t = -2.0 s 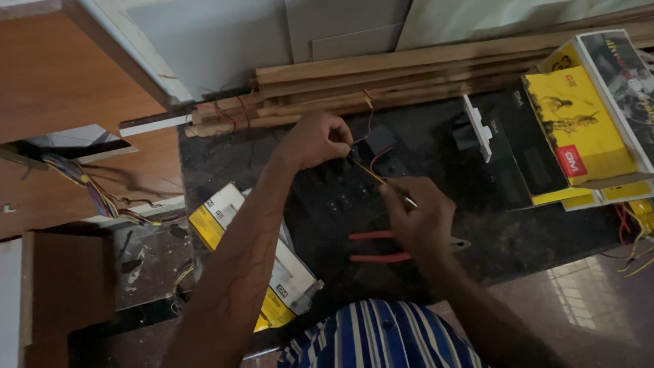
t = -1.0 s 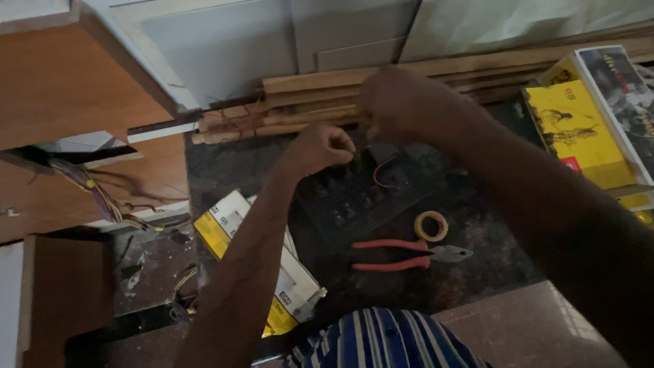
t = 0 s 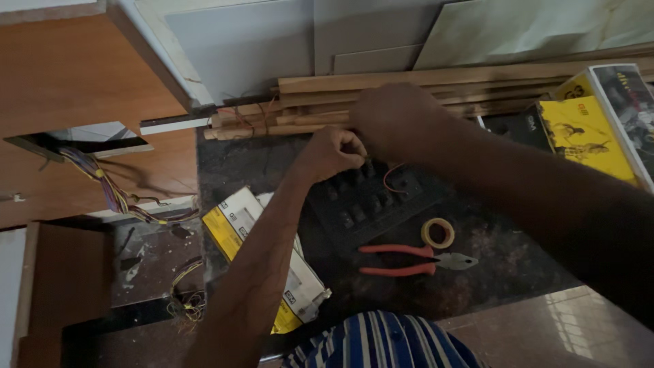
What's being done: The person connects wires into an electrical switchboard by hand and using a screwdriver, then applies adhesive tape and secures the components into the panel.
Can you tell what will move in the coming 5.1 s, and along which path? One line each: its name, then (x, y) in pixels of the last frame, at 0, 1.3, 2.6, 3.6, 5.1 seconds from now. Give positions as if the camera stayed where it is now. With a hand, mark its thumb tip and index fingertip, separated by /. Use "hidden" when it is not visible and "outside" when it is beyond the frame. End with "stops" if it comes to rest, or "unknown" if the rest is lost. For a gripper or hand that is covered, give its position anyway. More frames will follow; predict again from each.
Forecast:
right hand: (376, 147)/(385, 140) (370, 146)/(372, 136) (371, 148)/(377, 132) (373, 145)/(380, 130) (363, 151)/(368, 140)

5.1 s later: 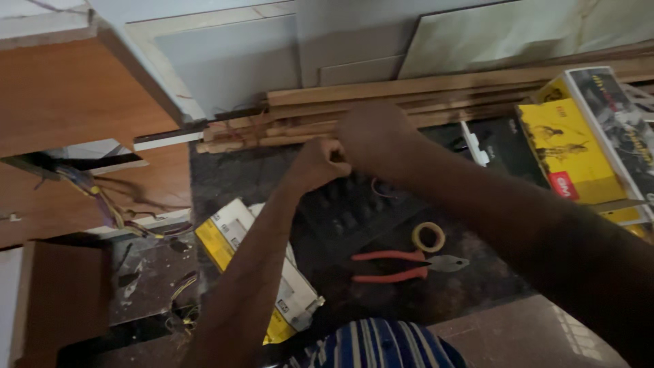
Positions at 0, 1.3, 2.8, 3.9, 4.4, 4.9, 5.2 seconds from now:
black switchboard panel: (362, 203) (368, 199) (371, 195) (372, 194) (371, 190) (376, 178) (376, 178)
left hand: (348, 168)/(345, 162) (359, 190)/(338, 154) (361, 187)/(339, 151) (360, 185)/(342, 156) (360, 183)/(345, 146) (368, 172)/(369, 141) (379, 155)/(374, 140)
right hand: (352, 157)/(356, 146) (378, 159)/(380, 143) (385, 148)/(392, 137) (389, 144)/(393, 138) (395, 144)/(408, 135) (389, 150)/(393, 138) (386, 145)/(393, 141)

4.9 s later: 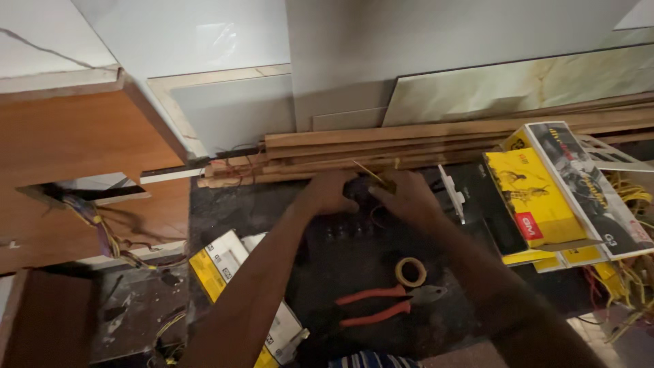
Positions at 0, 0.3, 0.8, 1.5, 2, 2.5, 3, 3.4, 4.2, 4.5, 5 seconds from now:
left hand: (355, 211)/(356, 183) (365, 196)/(360, 182) (359, 189)/(351, 188) (359, 199)/(347, 194) (358, 204)/(345, 196) (358, 205)/(347, 195) stops

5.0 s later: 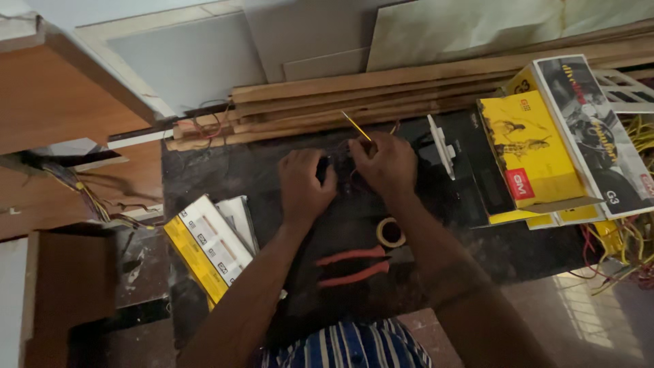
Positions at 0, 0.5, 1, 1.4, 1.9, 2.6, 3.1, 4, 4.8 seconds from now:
yellow-handled screwdriver: (366, 136) (358, 134) (361, 128) (368, 131) (372, 130) (414, 160) (404, 180) (389, 179) (415, 184)
left hand: (330, 167)/(324, 155) (330, 168)/(322, 154) (331, 168)/(323, 155) (332, 168)/(324, 155) (332, 168)/(322, 156) (316, 161)/(318, 153) (362, 178)/(344, 167) (370, 183)/(373, 180) (366, 179)/(369, 178)
right hand: (352, 143)/(363, 140) (347, 145)/(361, 143) (349, 144)/(363, 143) (353, 145)/(365, 144) (360, 145)/(367, 144) (407, 170)/(411, 169) (406, 192)/(412, 177) (388, 190)/(390, 169) (378, 189)/(382, 173)

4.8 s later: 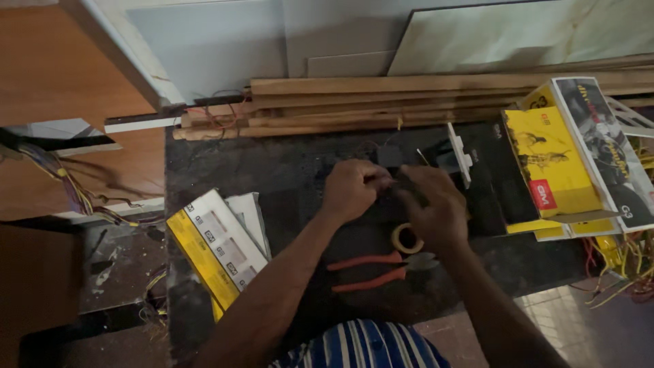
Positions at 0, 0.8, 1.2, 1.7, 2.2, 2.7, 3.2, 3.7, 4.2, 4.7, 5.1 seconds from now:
yellow-handled screwdriver: (439, 180) (439, 180) (439, 180) (439, 180) (439, 180) (439, 180) (446, 183) (466, 199) (427, 167) (417, 156) (424, 175)
left hand: (387, 179)/(388, 178) (384, 181)/(392, 178) (390, 181)/(392, 180) (387, 177)/(389, 178) (389, 182)/(390, 178) (388, 181)/(389, 180) (382, 177)/(387, 171) (374, 208)/(366, 181) (371, 206)/(366, 187) (366, 201)/(360, 182) (365, 197)/(354, 178)
right hand: (404, 189)/(408, 173) (399, 199)/(408, 184) (412, 181)/(403, 199) (403, 187)/(395, 187) (413, 184)/(400, 181) (402, 183)/(398, 181) (435, 191)/(444, 179) (461, 204)/(469, 195) (414, 166)/(427, 145) (393, 156)/(395, 126) (383, 170)/(376, 148)

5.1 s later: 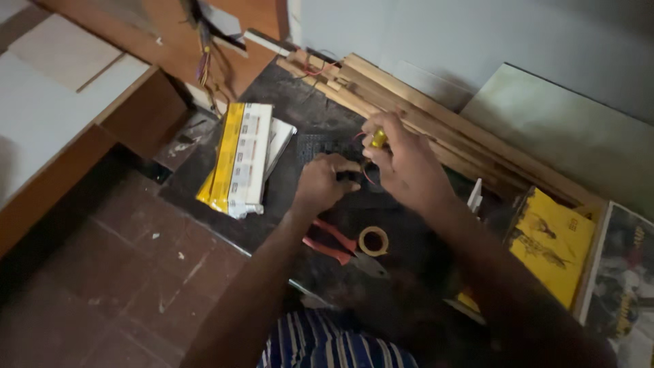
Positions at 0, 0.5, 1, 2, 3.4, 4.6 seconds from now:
yellow-handled screwdriver: (375, 146) (383, 143) (385, 142) (379, 142) (390, 140) (379, 139)
right hand: (364, 148)/(369, 126) (369, 144)/(385, 119) (376, 142)/(388, 107) (373, 145)/(379, 113) (380, 142)/(388, 112) (362, 138)/(383, 119)

